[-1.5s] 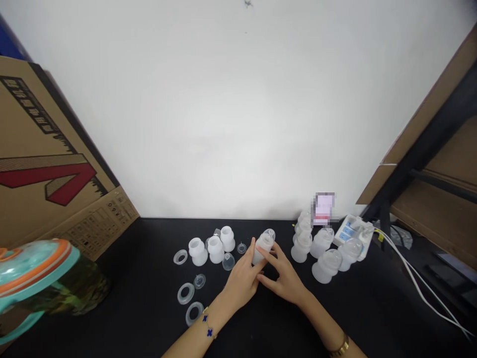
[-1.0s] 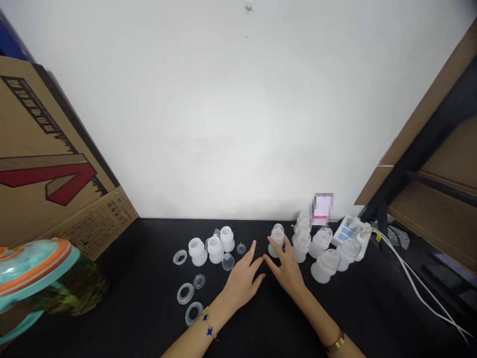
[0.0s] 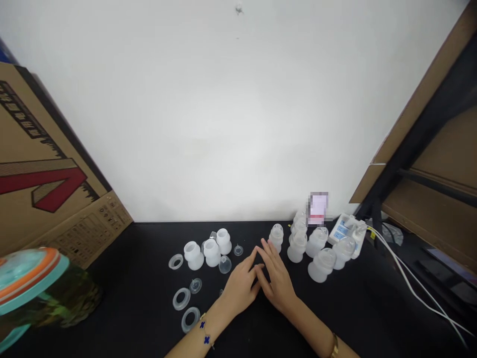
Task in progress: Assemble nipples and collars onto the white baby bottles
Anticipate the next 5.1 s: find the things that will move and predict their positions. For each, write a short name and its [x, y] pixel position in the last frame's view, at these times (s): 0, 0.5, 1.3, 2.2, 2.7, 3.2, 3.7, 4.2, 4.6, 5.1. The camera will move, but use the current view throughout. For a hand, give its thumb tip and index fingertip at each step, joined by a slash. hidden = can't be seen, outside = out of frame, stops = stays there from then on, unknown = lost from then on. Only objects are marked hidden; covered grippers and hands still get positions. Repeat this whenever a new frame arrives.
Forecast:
clear silicone nipple: [238, 251] [238, 251] [238, 251] [238, 251] [238, 251] [248, 254] [259, 259] [260, 261] stops
left hand: [256, 278]/[265, 264] [263, 289]/[269, 274] [265, 289]/[268, 276] [256, 272]/[261, 268] [243, 258]/[242, 247] [247, 259]/[247, 245] [256, 271]/[261, 253] [259, 274]/[264, 255] [263, 276]/[267, 256] [238, 266]/[240, 255]
right hand: [260, 266]/[256, 246] [261, 255]/[258, 244] [259, 262]/[254, 253] [257, 265]/[252, 254] [253, 269]/[253, 253] [255, 263]/[254, 251] [264, 252]/[256, 256] [264, 256]/[261, 255] stops

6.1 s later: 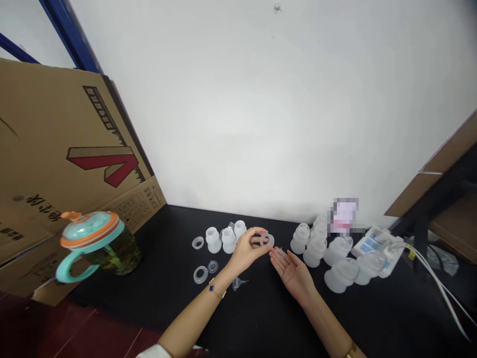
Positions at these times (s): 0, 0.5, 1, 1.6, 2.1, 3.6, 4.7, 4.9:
left hand: [272, 248]/[268, 236] [265, 242]/[264, 236] [255, 236]/[266, 236] [263, 244]/[263, 235] [265, 242]/[263, 233] [259, 235]/[269, 241] [275, 252]/[271, 239] [274, 251]/[270, 238]

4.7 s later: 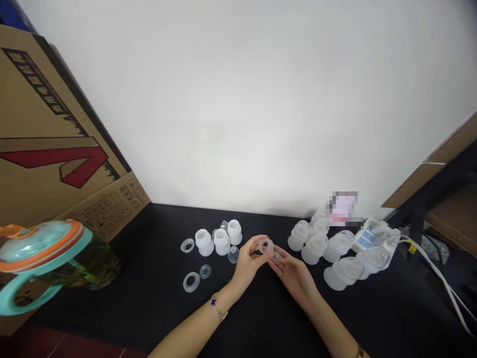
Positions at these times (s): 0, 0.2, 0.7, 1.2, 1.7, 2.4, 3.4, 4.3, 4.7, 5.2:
clear silicone nipple: [277, 256] [275, 255] [275, 257] [277, 252] [280, 249] [277, 249] [267, 246] [267, 247] [268, 248] [270, 253]
right hand: [280, 258]/[274, 245] [279, 254]/[274, 245] [277, 253]/[277, 249] [281, 250]/[278, 247] [284, 248]/[282, 244] [281, 249]/[278, 246] [286, 244]/[270, 242] [285, 244]/[269, 244] [281, 251]/[272, 247] [279, 252]/[273, 249]

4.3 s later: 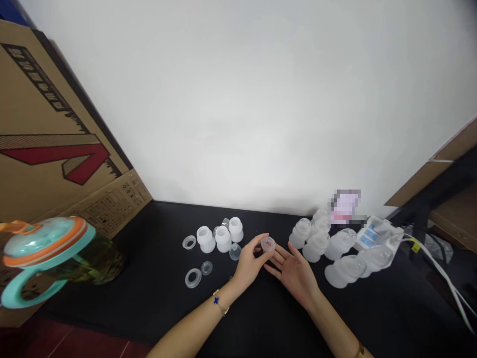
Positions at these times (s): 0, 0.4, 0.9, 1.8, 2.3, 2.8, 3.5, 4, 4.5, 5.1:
left hand: [271, 251]/[269, 235] [271, 253]/[271, 235] [274, 255]/[277, 242] [270, 249]/[275, 247] [271, 250]/[277, 249] [271, 249]/[276, 247] [271, 249]/[275, 245] stops
right hand: [287, 242]/[270, 241] [282, 248]/[273, 245] [280, 250]/[275, 246] [281, 247]/[274, 244] [280, 248]/[276, 243] [271, 259]/[272, 242] stops

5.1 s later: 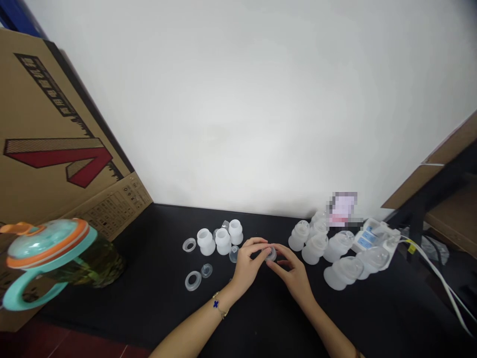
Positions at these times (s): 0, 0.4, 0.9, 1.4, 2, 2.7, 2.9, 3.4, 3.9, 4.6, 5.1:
right hand: [270, 261]/[271, 246] [270, 261]/[271, 246] [270, 260]/[271, 246] [270, 260]/[271, 246] [271, 261]/[270, 247] [276, 252]/[274, 252] stops

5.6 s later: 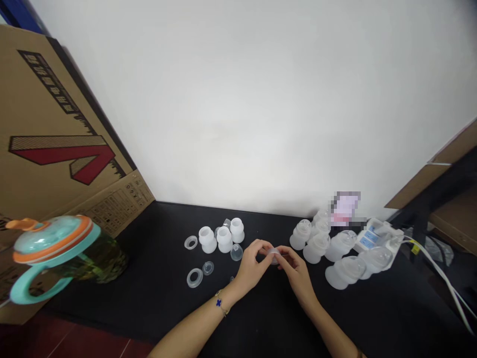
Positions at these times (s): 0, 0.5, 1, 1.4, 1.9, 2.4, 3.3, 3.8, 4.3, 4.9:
left hand: [274, 252]/[275, 251] [273, 254]/[274, 254] [273, 256]/[273, 256] [273, 257]/[272, 257] [272, 259]/[272, 258] [272, 259]/[271, 259] [272, 260]/[271, 260] [272, 260]/[271, 260] [271, 261]/[270, 261] [269, 247]/[270, 246]

